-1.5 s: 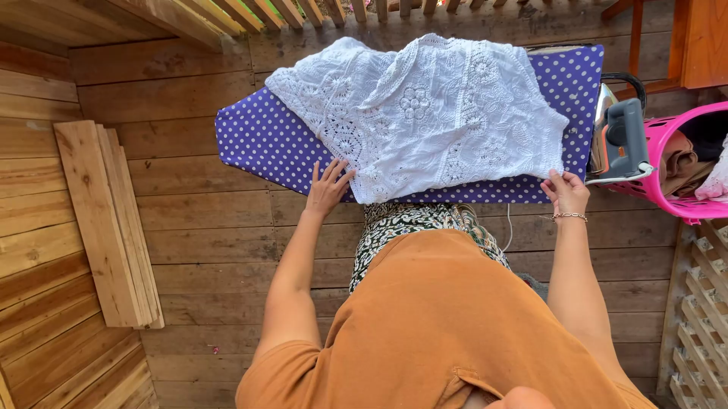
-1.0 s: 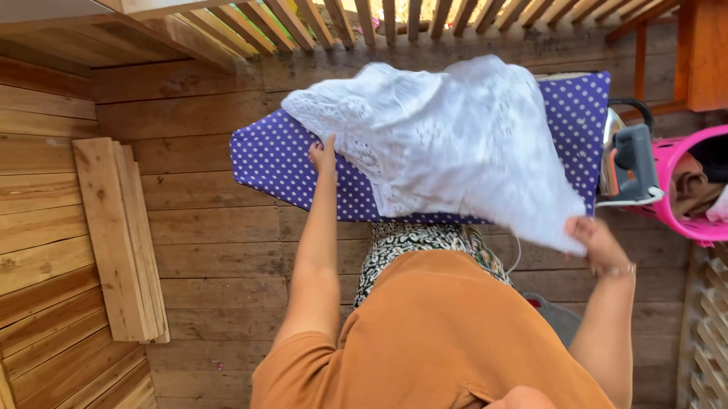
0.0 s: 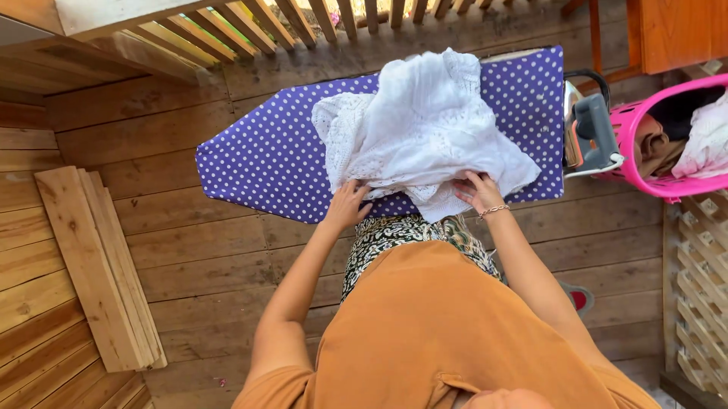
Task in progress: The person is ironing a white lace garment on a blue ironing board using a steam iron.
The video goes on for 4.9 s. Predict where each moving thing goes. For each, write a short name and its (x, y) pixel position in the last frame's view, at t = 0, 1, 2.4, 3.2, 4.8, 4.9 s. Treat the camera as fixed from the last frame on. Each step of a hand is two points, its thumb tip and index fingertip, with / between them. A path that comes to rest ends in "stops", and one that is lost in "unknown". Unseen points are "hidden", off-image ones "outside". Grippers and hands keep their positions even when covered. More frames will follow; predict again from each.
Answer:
white lace garment: (423, 131) (431, 127) (450, 134) (486, 81) (388, 124) (388, 123)
left hand: (371, 204)/(369, 185) (452, 172)/(460, 165) (503, 166)/(504, 147) (341, 37)/(325, 0) (348, 157)/(345, 151) (340, 160)/(336, 156)
right hand: (466, 169)/(464, 165) (440, 185)/(455, 156) (508, 201)/(488, 161) outside/(723, 50) (443, 167)/(441, 156) (448, 161)/(445, 151)

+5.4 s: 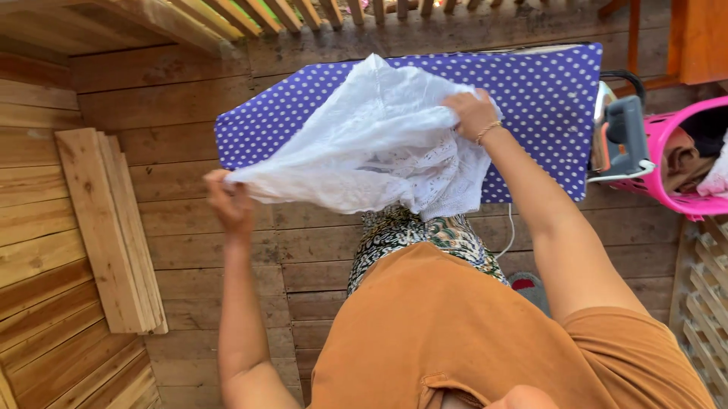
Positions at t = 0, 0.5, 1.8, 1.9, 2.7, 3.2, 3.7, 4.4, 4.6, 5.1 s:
white lace garment: (381, 142) (333, 71) (405, 115) (403, 124) (397, 138) (398, 142) (419, 141) (435, 144) (432, 142) (419, 137)
left hand: (239, 178)/(231, 179) outside (328, 150)/(298, 137) (333, 151)/(306, 143) (377, 150)/(372, 145) (379, 110)/(372, 98) (386, 120)/(380, 110) (489, 66)/(479, 69) (468, 43)/(466, 54) (361, 182)/(327, 174)
right hand: (457, 119)/(445, 93) outside (433, 176)/(456, 157) (425, 177)/(449, 154) (375, 198)/(373, 179) (497, 169)/(513, 156) (646, 126)/(638, 128) (457, 185)/(475, 169) (476, 196)/(491, 178) (462, 209)/(475, 198)

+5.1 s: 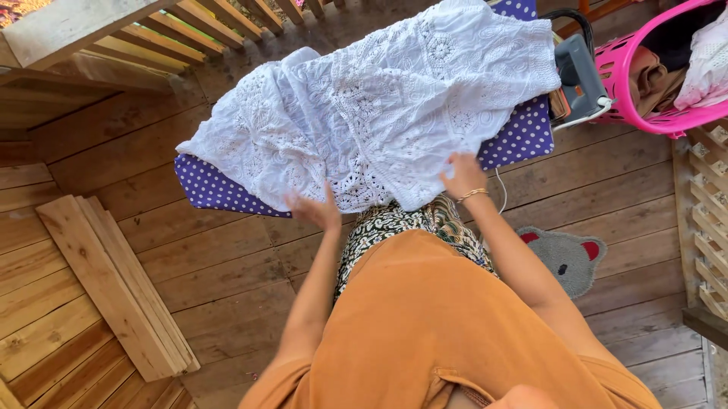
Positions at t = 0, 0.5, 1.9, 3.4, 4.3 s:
white lace garment: (375, 114) (351, 122) (326, 126) (350, 108) (349, 115)
grey steam iron: (578, 80) (578, 80) (578, 80) (578, 80) (553, 109)
left hand: (330, 175)/(293, 176) (241, 211)/(219, 198) outside (477, 80)/(475, 43) (430, 151)/(425, 100)
right hand: (439, 174)/(449, 160) (392, 188)/(397, 174) (488, 121)/(488, 118) (496, 107)/(521, 89) (550, 98)/(554, 99)

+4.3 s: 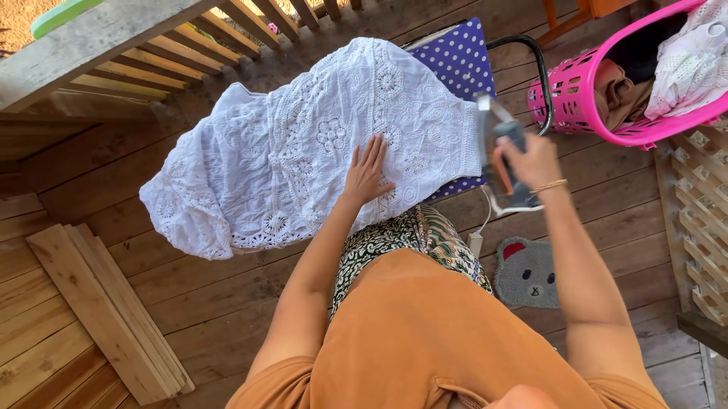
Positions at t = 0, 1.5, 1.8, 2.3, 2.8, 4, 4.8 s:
grey steam iron: (503, 148) (481, 133) (456, 161) (440, 167) (431, 145) (371, 127) (404, 105)
left hand: (394, 186)/(384, 140) (396, 189)/(377, 146) (395, 191)/(376, 146) (393, 193)/(376, 147) (394, 193)/(377, 147) (371, 192)/(336, 145) (369, 193)/(334, 147)
right hand: (497, 139)/(504, 138) (474, 121)/(496, 123) (467, 145)/(464, 155) (442, 148)/(443, 155) (433, 125)/(434, 133) (372, 113)/(382, 113) (408, 87)/(421, 93)

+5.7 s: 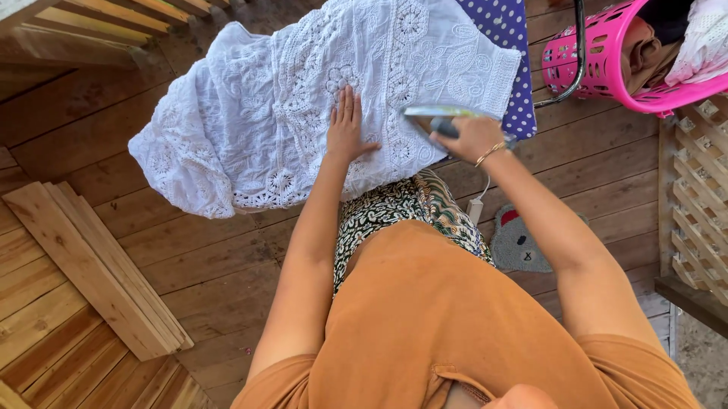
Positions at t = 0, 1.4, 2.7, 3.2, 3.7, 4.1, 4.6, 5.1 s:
white lace garment: (318, 108) (331, 101) (340, 109) (338, 110) (351, 112) (343, 110) (355, 111) (353, 95)
grey steam iron: (449, 125) (535, 86) (595, 51) stops
left hand: (381, 147)/(351, 91) (301, 135)/(311, 135) (378, 80)/(376, 72) (329, 181)/(318, 181) (337, 199)/(328, 199) (263, 181)/(233, 188) (203, 125)/(198, 133) (317, 149)/(308, 133)
right hand: (435, 137)/(459, 129) (535, 72)/(559, 80) (429, 209)/(426, 199) (489, 115)/(528, 94) (558, 96)/(577, 84) (518, 113)/(540, 83) (453, 132)/(454, 120) (433, 129)/(434, 122)

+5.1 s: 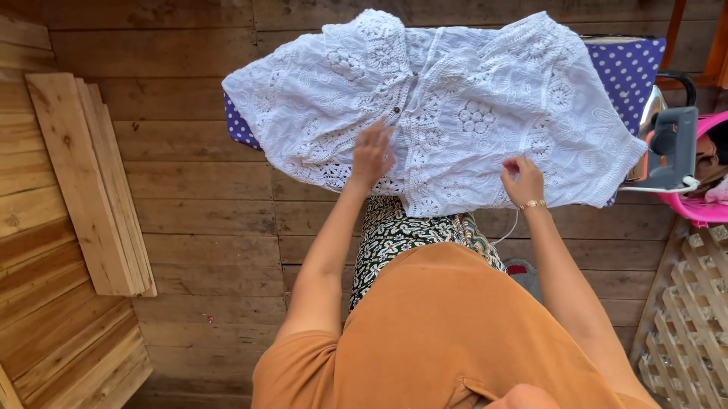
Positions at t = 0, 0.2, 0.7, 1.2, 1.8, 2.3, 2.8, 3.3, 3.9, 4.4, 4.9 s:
white lace garment: (430, 114) (431, 109) (429, 103) (412, 107) (404, 110) (405, 109) (405, 116) (424, 102) (436, 76) (440, 81) (439, 93)
left hand: (389, 148)/(390, 130) (343, 154)/(330, 138) (305, 157)/(293, 150) (301, 179)/(295, 178) (254, 127)/(237, 126) (212, 100)/(205, 100) (393, 76)/(383, 56) (433, 42)/(419, 33) outside (424, 170)/(412, 170) (413, 175)/(403, 167)
right hand: (500, 168)/(503, 162) (440, 128)/(440, 124) (386, 81)/(414, 57) (411, 71)/(412, 68) (412, 110)/(419, 102) (426, 136)/(438, 113) (522, 68)/(546, 54) (578, 129)/(597, 107) (627, 69)/(638, 61) (551, 144)/(553, 124) (594, 138)/(627, 117)

